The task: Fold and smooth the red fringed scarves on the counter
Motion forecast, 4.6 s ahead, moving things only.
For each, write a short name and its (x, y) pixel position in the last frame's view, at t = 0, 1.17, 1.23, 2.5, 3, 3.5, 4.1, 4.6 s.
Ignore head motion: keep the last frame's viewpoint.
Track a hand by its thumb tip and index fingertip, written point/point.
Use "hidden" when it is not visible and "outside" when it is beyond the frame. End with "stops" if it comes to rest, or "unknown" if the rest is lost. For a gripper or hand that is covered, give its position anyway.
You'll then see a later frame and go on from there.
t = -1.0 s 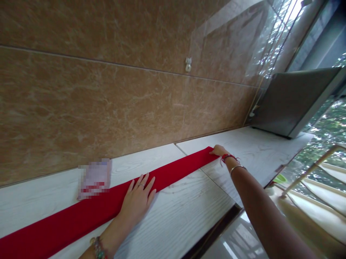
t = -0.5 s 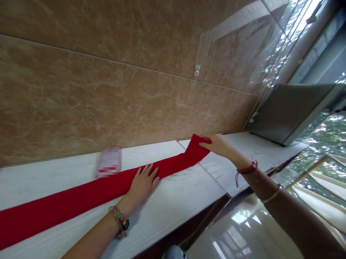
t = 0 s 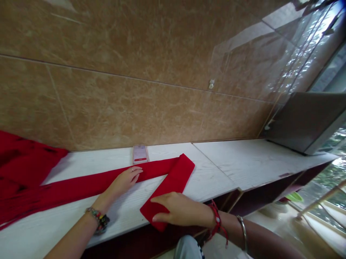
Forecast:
red fringed scarf: (149, 170) (142, 162) (143, 161) (149, 158) (155, 169) (159, 168) (160, 165) (140, 160)
right hand: (155, 214)/(149, 203) (180, 151)/(179, 149) (180, 150)/(179, 147) (174, 152)/(172, 147) (180, 160)/(175, 151) (179, 158)/(172, 151) (178, 155)/(172, 149) (180, 158)/(172, 149)

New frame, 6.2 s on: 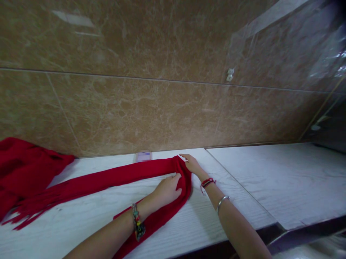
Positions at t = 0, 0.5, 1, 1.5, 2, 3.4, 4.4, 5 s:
red fringed scarf: (149, 169) (144, 170) (142, 171) (137, 173) (134, 175) (132, 172) (116, 180) (128, 176)
left hand: (180, 189)/(182, 184) (155, 190)/(155, 183) (150, 205)/(156, 188) (143, 219)/(152, 192) (134, 225)/(146, 195) (151, 182)/(155, 173) (81, 190)/(87, 182) (84, 185)/(86, 177)
right hand: (187, 162)/(179, 155) (179, 163)/(175, 163) (166, 175)/(165, 165) (161, 197)/(155, 183) (160, 216)/(152, 201) (177, 164)/(174, 163) (119, 197)/(116, 184) (158, 188)/(154, 178)

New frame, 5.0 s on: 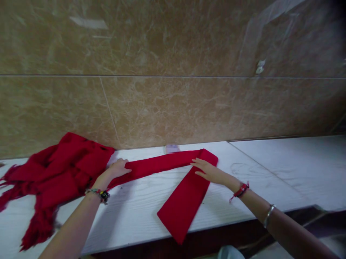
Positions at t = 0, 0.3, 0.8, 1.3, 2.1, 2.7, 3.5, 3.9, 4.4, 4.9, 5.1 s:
red fringed scarf: (167, 163) (173, 160) (176, 159) (176, 159) (175, 159) (173, 159) (176, 161) (173, 162) (160, 166) stops
left hand: (131, 169)/(129, 163) (152, 161)/(148, 152) (145, 166)/(145, 158) (187, 181)/(182, 182) (190, 174)/(190, 168) (200, 170)/(198, 160) (212, 186)/(209, 175) (150, 161)/(146, 156) (130, 169)/(125, 168) (123, 169)/(123, 168) (121, 170)/(124, 169)
right hand: (196, 172)/(190, 164) (187, 179)/(180, 173) (195, 173)/(193, 169) (205, 155)/(198, 155) (204, 146)/(201, 140) (203, 147)/(199, 140) (203, 158)/(200, 152) (200, 156)/(197, 148) (173, 182)/(166, 169) (174, 178)/(168, 168) (174, 178)/(168, 169)

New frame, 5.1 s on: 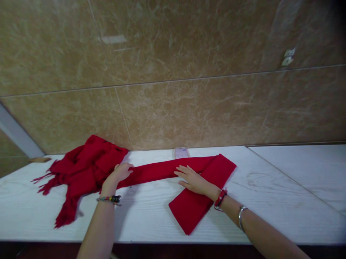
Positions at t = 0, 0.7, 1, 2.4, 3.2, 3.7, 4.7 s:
red fringed scarf: (169, 169) (162, 173) (172, 171) (188, 189) (191, 184) (192, 185) (195, 182)
left hand: (131, 170)/(134, 169) (132, 169)/(132, 166) (142, 163)/(144, 161) (176, 175)/(176, 177) (184, 170)/(184, 171) (188, 173)/(189, 174) (187, 182)/(186, 183)
right hand: (179, 183)/(174, 173) (156, 168)/(155, 166) (166, 163)/(161, 158) (194, 189)/(187, 183) (203, 188)/(198, 188) (196, 171)/(193, 172) (203, 206)/(207, 194)

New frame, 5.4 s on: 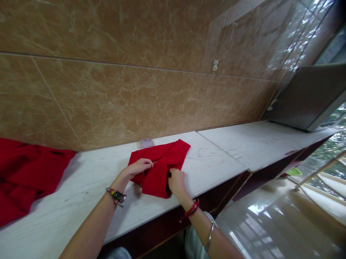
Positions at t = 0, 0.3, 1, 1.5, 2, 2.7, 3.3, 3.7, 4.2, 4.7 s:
red fringed scarf: (161, 165) (160, 165) (162, 166) (164, 167) (162, 168) (169, 175) (164, 174) (162, 174) stops
left hand: (152, 167)/(153, 169) (153, 169)/(152, 168) (148, 165)/(146, 163) (148, 153)/(148, 153) (148, 157)/(150, 155) (148, 161)/(147, 163) (144, 159)/(143, 162) (141, 161)/(139, 159) (140, 156)/(140, 154) (141, 159)/(137, 160)
right hand: (170, 176)/(166, 175) (168, 176)/(167, 175) (179, 167)/(178, 169) (184, 168)/(184, 162) (179, 171)/(177, 167) (191, 169)/(188, 168) (188, 169)/(185, 166) (171, 145)/(172, 141) (174, 147)/(173, 147) (172, 157)/(172, 152)

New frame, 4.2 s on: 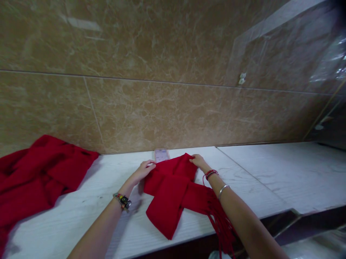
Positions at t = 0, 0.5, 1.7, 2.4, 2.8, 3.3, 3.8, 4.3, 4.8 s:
red fringed scarf: (174, 189) (174, 190) (175, 191) (174, 184) (175, 185) (172, 184) (170, 183) stops
left hand: (154, 167)/(155, 164) (155, 170)/(151, 170) (178, 175)/(177, 167) (172, 176)/(173, 166) (178, 172)/(179, 168) unknown
right hand: (191, 161)/(189, 161) (188, 173)/(188, 168) (186, 155)/(184, 155) (187, 153)/(186, 150) (193, 186)/(188, 176) (198, 182)/(196, 180) (184, 151)/(184, 149) (189, 155)/(188, 152) (175, 168)/(172, 166)

